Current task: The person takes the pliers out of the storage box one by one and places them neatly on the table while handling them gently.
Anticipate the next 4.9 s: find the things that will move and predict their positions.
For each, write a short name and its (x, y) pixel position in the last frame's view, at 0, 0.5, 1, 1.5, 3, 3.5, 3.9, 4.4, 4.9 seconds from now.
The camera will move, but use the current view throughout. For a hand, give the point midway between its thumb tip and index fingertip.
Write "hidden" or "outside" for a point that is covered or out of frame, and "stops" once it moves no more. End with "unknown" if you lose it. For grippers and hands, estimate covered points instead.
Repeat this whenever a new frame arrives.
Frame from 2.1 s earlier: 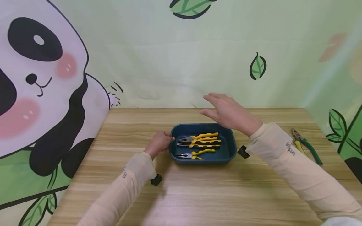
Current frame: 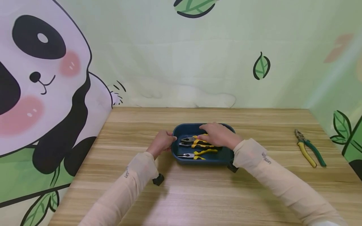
right hand: (195, 131) (195, 133) (197, 135) (199, 138) (200, 140) (197, 140) (196, 139) (191, 137) (189, 136)

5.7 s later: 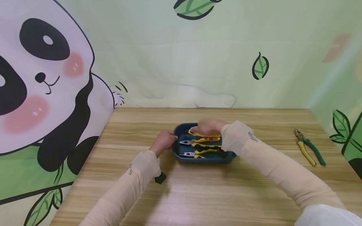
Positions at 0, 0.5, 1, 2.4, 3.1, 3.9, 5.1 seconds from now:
yellow and black combination pliers: (201, 134) (201, 129) (201, 122) (199, 106) (199, 105) (199, 109) (205, 113)
right hand: (191, 132) (192, 125) (193, 120) (191, 109) (192, 106) (192, 108) (199, 112)

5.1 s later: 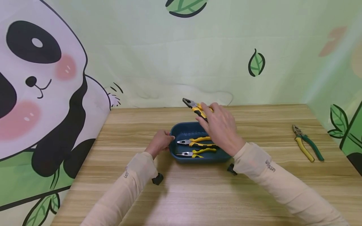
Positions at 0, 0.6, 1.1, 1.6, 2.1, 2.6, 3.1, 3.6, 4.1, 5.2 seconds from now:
yellow and black combination pliers: (201, 112) (208, 113) (216, 113) (224, 114) (232, 115) (242, 116) (253, 117) (261, 119) (268, 122) (283, 127)
right hand: (195, 111) (201, 112) (209, 112) (216, 113) (224, 115) (234, 115) (244, 116) (252, 118) (258, 121) (271, 125)

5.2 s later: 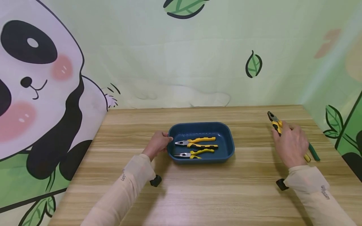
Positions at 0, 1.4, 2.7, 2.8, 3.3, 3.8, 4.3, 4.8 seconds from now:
yellow and black combination pliers: (279, 127) (281, 134) (279, 135) stops
right hand: (268, 125) (269, 132) (267, 135) (268, 135) (268, 135) (268, 137) (267, 139) (268, 140)

